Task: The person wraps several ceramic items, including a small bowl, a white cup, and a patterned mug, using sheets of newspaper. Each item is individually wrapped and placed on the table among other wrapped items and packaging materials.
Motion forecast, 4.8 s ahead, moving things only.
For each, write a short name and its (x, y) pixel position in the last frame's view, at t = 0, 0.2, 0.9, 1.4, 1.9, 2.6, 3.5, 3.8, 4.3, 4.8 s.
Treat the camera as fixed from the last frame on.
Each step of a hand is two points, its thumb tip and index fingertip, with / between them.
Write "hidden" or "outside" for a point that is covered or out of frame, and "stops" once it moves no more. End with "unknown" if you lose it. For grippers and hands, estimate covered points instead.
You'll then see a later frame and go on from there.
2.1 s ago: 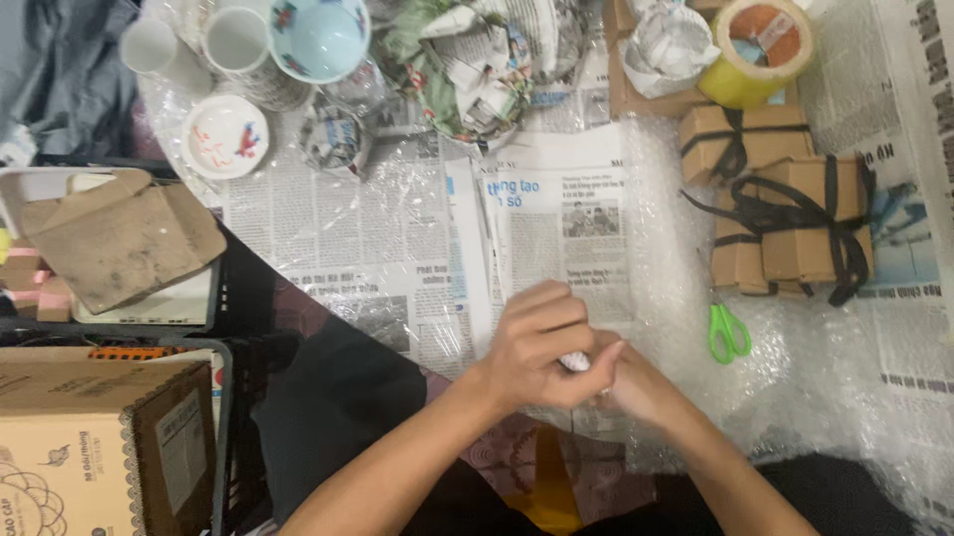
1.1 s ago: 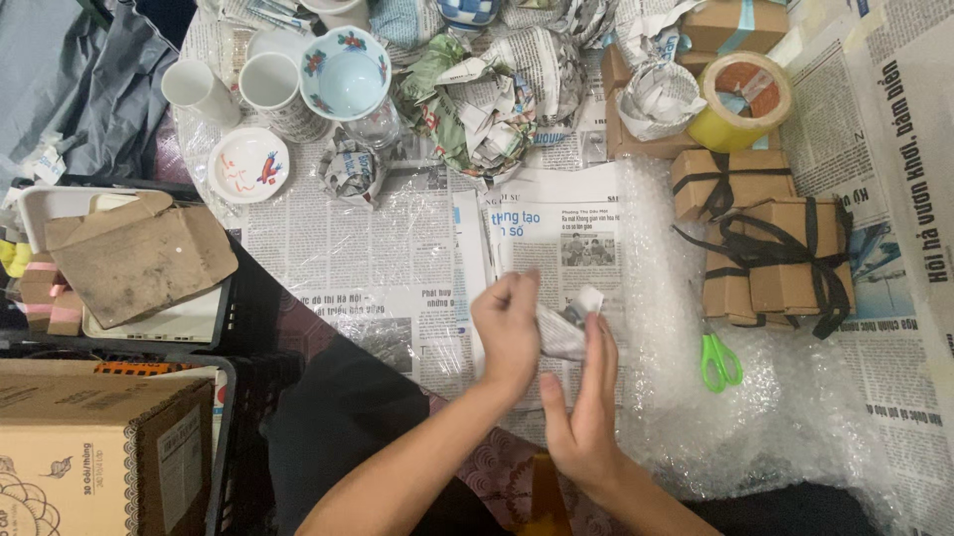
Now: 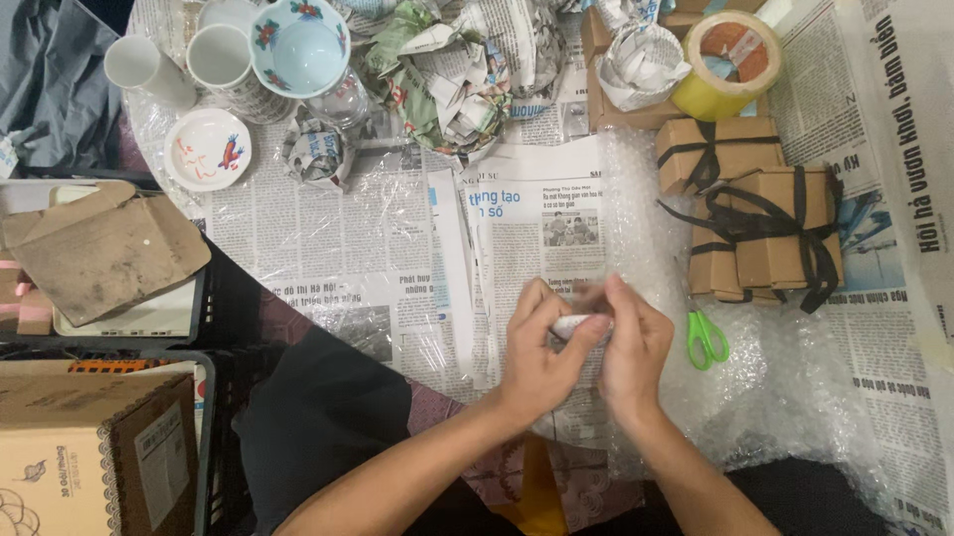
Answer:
small newspaper-wrapped ceramic dish: (577, 325) (580, 327) (595, 332) (577, 307) (593, 293) (581, 298) (534, 300) (530, 315) (544, 308) (534, 338)
left hand: (599, 324)/(577, 332) (594, 320)/(569, 340) (575, 301)/(595, 280) (574, 283)/(573, 240) (605, 342)/(596, 232) (582, 298)/(568, 234) (537, 282)/(537, 257) (536, 281)/(550, 289) (538, 261)/(559, 271) (516, 273)/(511, 303)
right hand: (617, 295)/(588, 305) (626, 288)/(601, 311) (640, 276)/(610, 297) (605, 276)/(590, 259) (633, 269)/(616, 249) (604, 286)/(610, 249) (520, 349)/(542, 290) (519, 348)/(546, 308) (521, 362)/(531, 317) (535, 358)/(541, 335)

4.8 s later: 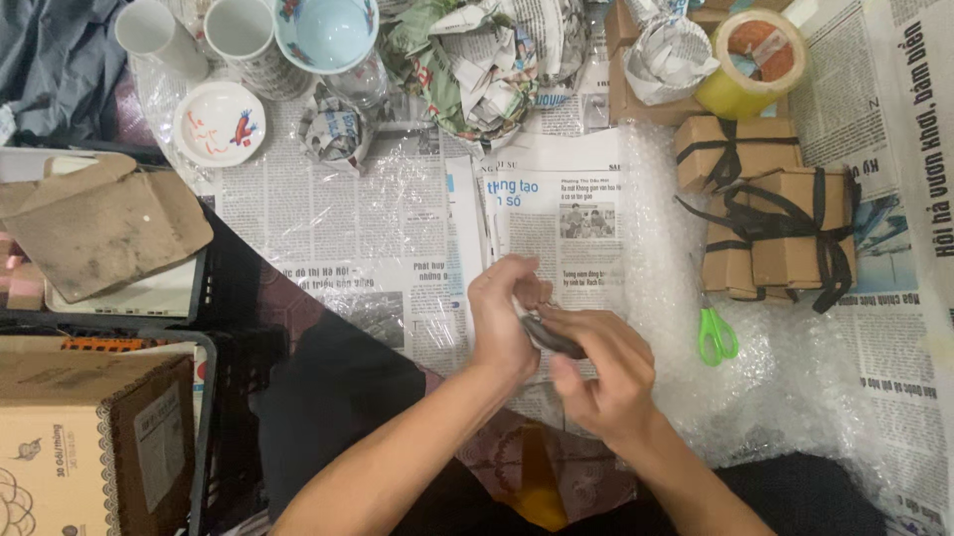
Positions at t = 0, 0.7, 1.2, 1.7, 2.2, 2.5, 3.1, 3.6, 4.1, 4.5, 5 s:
small newspaper-wrapped ceramic dish: (549, 331) (552, 300) (680, 45) (678, 41) (678, 41) (678, 41) (678, 41) (681, 37) (755, 10) (696, 55) (690, 54)
left hand: (528, 265)/(521, 295) (537, 246)/(552, 262) (541, 193)/(550, 177) (534, 206)/(528, 200) (383, 180)/(368, 177) (240, 127)/(191, 123) (228, 147)/(213, 139) (191, 129)/(136, 105) (280, 99)/(246, 66) (321, 104)/(292, 73) (216, 134)/(192, 123)
right hand: (549, 351)/(553, 328) (560, 324)/(560, 303) (663, 100)/(671, 64) (547, 167)/(551, 133) (457, 253)/(455, 239) (460, 253)/(459, 237) (602, 157)/(608, 95) (658, 94)/(673, 28) (800, 10)/outside (741, 59)/(741, 54) (722, 99)/(761, 83)

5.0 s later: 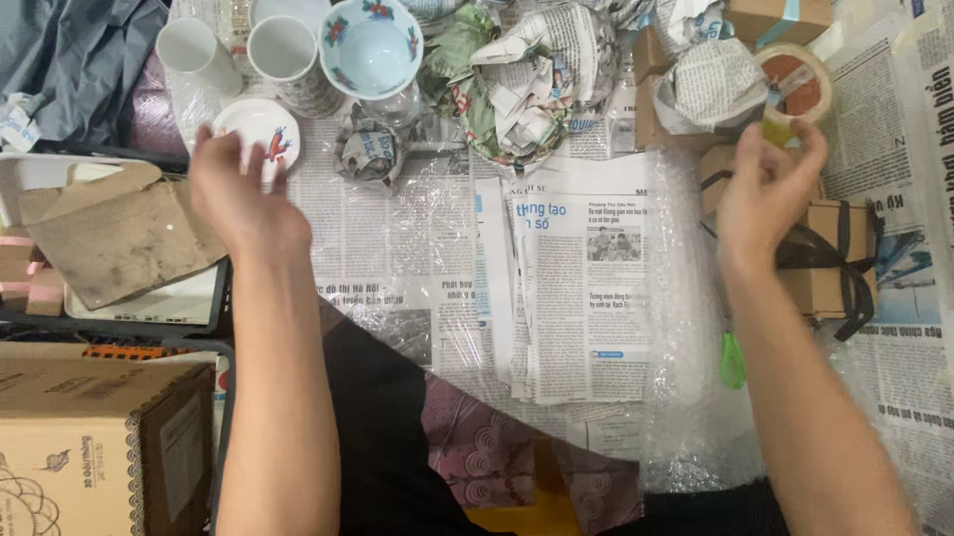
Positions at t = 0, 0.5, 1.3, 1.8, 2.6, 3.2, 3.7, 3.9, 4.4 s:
small white dish with red and blue motif: (256, 137) (247, 148) (502, 261) (610, 327) (584, 308) hidden hidden hidden hidden
newspaper sheet with blue 'tạo số' headline: (581, 277) (581, 277) (629, 310) (612, 265) (656, 240) (580, 304) (583, 338) (577, 361) (597, 367)
left hand: (236, 150)/(209, 137) (244, 175)/(212, 182) (471, 239)/(476, 225) (591, 296)/(592, 278) (561, 269)/(569, 262) (532, 248)/(571, 248) (527, 257)/(580, 262) (524, 256)/(586, 266) (535, 240)/(599, 264)
right hand: (742, 134)/(780, 119) (508, 290)/(558, 241) (668, 271)/(646, 262) (650, 296)/(627, 282) (651, 310)/(626, 281) (585, 469)/(559, 384) (604, 358)/(633, 285) (599, 376)/(629, 281) (582, 424)/(635, 278)

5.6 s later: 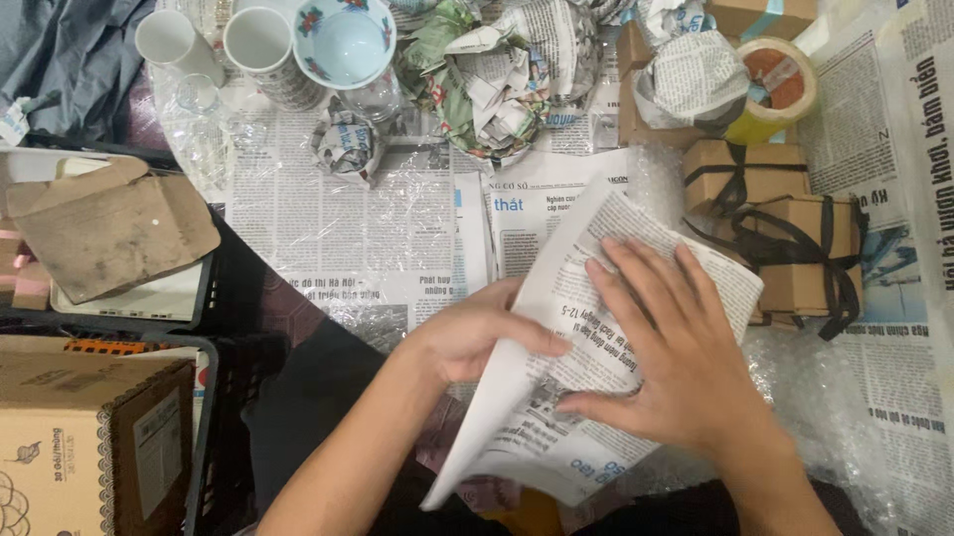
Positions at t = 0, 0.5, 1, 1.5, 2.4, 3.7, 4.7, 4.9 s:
newspaper sheet with blue 'tạo số' headline: (589, 342) (568, 381) (565, 393) (550, 402) (542, 378) (570, 415) (569, 416) (569, 428)
left hand: (554, 337)/(579, 294) (554, 324)/(575, 306) (562, 353)/(577, 311) (561, 297)/(578, 316) (538, 287)/(541, 291) (598, 367)/(605, 323) (591, 337)/(580, 298) (585, 330)/(578, 326)
right hand: (559, 412)/(595, 266) (602, 341)/(611, 268) (598, 332)/(606, 280) (609, 330)/(596, 314) (582, 355)/(586, 331) (597, 372)/(583, 348) (599, 329)/(601, 311) (597, 335)/(593, 316)

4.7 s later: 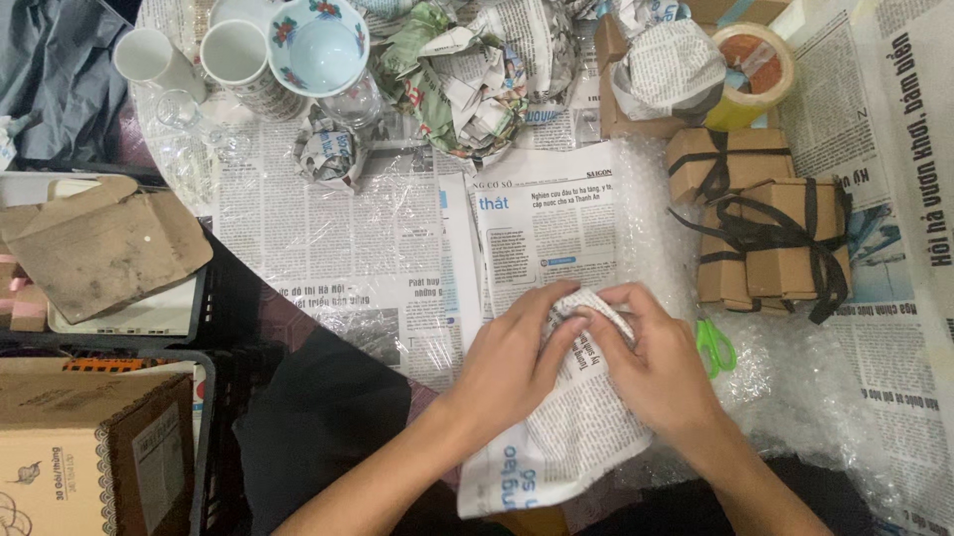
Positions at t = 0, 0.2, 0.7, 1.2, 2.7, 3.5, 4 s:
newspaper sheet with blue 'tạo số' headline: (563, 405) (563, 418) (570, 408) (584, 403) (573, 381) (553, 320) (569, 341)
left hand: (579, 324)/(568, 286) (574, 318)/(568, 314) (599, 334)/(581, 271) (603, 363)/(599, 332) (584, 308)/(586, 298) (508, 254)/(510, 234) (533, 267)/(536, 285)
right hand: (590, 316)/(593, 299) (588, 322)/(584, 304) (591, 332)/(592, 318) (597, 311)/(606, 312) (645, 284)/(611, 326) (588, 295)/(583, 282) (592, 295)/(579, 298)

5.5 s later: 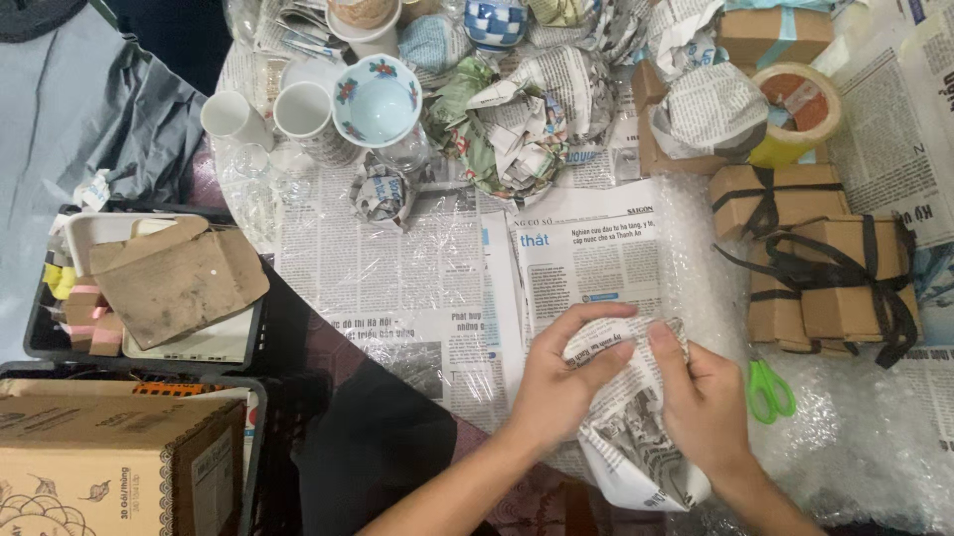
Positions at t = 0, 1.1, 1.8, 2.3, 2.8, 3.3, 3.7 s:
newspaper sheet with blue 'tạo số' headline: (629, 409) (618, 385) (604, 361) (619, 363) (606, 341) (617, 359) (606, 357)
left hand: (629, 351)/(633, 314) (587, 325)/(584, 275) (586, 304)/(594, 280) (607, 318)/(616, 293) (594, 311)/(598, 287) (614, 330)/(637, 307) (565, 306)/(612, 300)
right hand: (660, 335)/(639, 363) (616, 392)/(602, 358) (589, 427)/(586, 388) (639, 373)/(648, 357) (672, 326)/(622, 337) (661, 311)/(644, 339) (646, 316)/(646, 296)

